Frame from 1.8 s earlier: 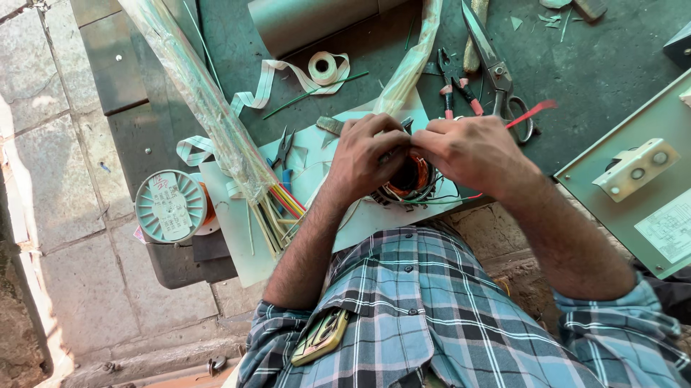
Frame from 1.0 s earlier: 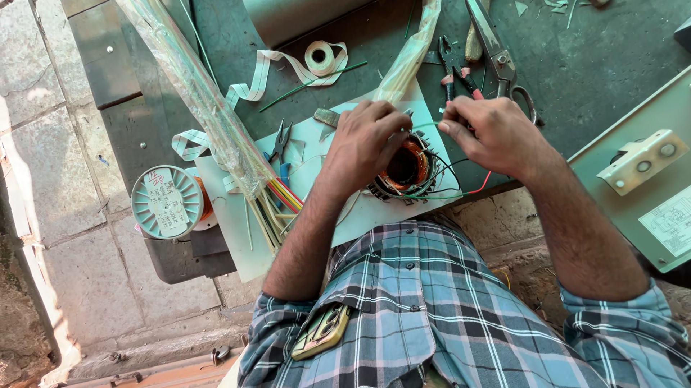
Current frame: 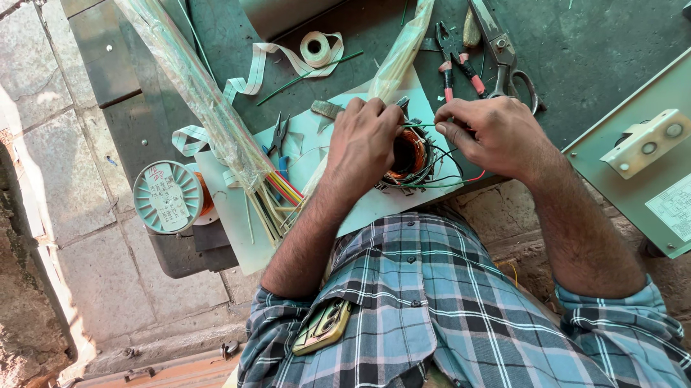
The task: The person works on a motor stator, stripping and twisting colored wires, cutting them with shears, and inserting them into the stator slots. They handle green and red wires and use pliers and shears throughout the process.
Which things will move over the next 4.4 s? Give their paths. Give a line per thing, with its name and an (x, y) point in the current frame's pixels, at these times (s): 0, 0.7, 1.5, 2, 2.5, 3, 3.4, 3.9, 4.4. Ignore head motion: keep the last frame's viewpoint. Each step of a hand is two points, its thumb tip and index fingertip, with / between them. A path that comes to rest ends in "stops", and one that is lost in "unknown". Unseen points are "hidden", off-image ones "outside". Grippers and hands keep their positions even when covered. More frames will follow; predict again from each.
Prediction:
red lead wire: (477, 177) (494, 178) (478, 111) (479, 176) (464, 121) stops
left hand: (394, 131)/(395, 123) (401, 131)/(401, 126) (393, 134)/(404, 125) (397, 142)/(407, 132) (407, 182)/(415, 163) outside outside outside outside
right hand: (442, 130)/(443, 120) (441, 124)/(438, 115) (435, 144)/(430, 130) (438, 136)/(434, 125) (555, 90)/(556, 73) (493, 126)/(493, 116) (445, 160)/(440, 150) unknown

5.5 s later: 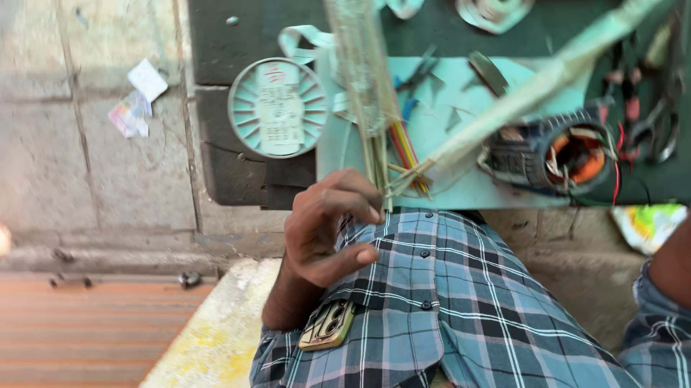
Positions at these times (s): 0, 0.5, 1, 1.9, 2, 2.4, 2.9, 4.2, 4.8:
thin green insulating sleeve: hidden (626, 211) (587, 216) (591, 214) (593, 214) (602, 214) (597, 217) (609, 216) (616, 215)
left hand: (372, 253)/(366, 215) (492, 227)/(496, 206) (516, 184)/(547, 162) (527, 192)/(553, 173) (530, 193)/(550, 175) (529, 193)/(558, 165) (521, 182)/(529, 174) (537, 187)/(533, 182) (551, 202)/(562, 203)
right hand: (587, 65)/(584, 51) (627, 217)/(635, 209) (566, 203)/(577, 194) (560, 208)/(570, 194) (560, 209)/(570, 194) (560, 211)/(563, 196) (557, 199)/(567, 193) (589, 215)/(600, 202) (604, 215)/(601, 203)

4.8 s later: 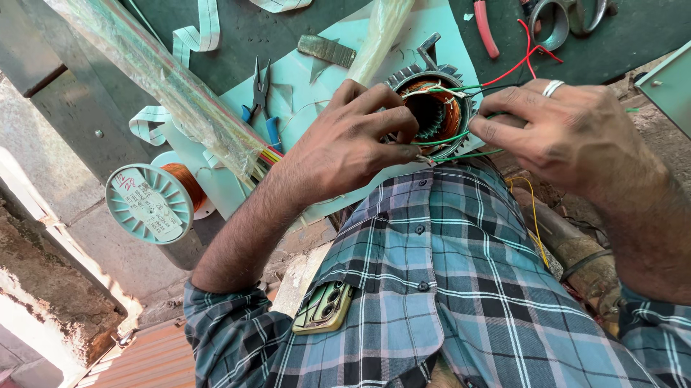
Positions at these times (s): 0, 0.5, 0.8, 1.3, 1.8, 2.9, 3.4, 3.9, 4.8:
large metal shears: (564, 15) (564, 15) (564, 15) (564, 15) (564, 15) (564, 15) (564, 15) (564, 15) outside
thin green insulating sleeve: (518, 123) (527, 119) (514, 103) (502, 93) (472, 81) (487, 77) (540, 59) (484, 67) (389, 80)
left hand: (406, 162)/(426, 152) (403, 158)/(433, 151) (409, 163)/(425, 151) (409, 167)/(413, 159) (406, 164)/(410, 160) (407, 163)/(416, 157) (455, 107)/(475, 60) (425, 135)/(439, 117) (330, 98)/(328, 93)
right hand: (496, 134)/(481, 125) (496, 137)/(479, 126) (489, 113)/(484, 103) (485, 113)/(483, 84) (478, 75)/(464, 67) (475, 82)/(470, 66) (570, 58)/(568, 42) (446, 129)/(461, 112) (533, 12)/outside

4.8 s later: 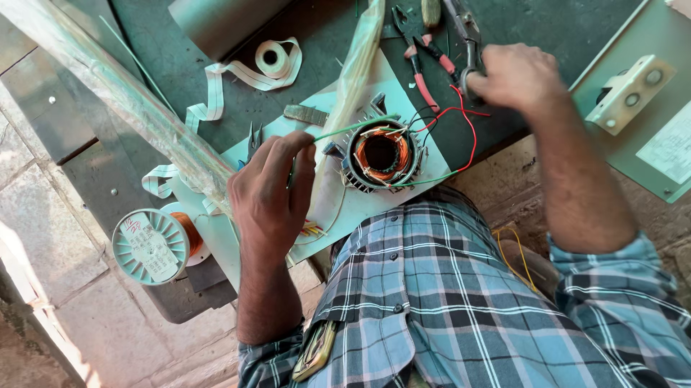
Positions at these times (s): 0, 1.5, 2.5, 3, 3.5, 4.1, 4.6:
large metal shears: (471, 34) (429, 117) (447, 36) (409, 30) stops
thin green insulating sleeve: (351, 127) (443, 62) hidden hidden hidden hidden hidden
left hand: (309, 144)/(306, 139) (398, 113)/(384, 103) (309, 210)/(305, 200) (314, 244)/(306, 233) (336, 243)/(328, 230) (319, 205)/(311, 197) (335, 202)/(326, 196)
right hand: (474, 78)/(494, 68) (461, 203)/(459, 170) (461, 76)/(489, 49) (352, 227)/(338, 206) (366, 212)/(366, 204) (474, 115)/(480, 110) (407, 129)/(409, 112)

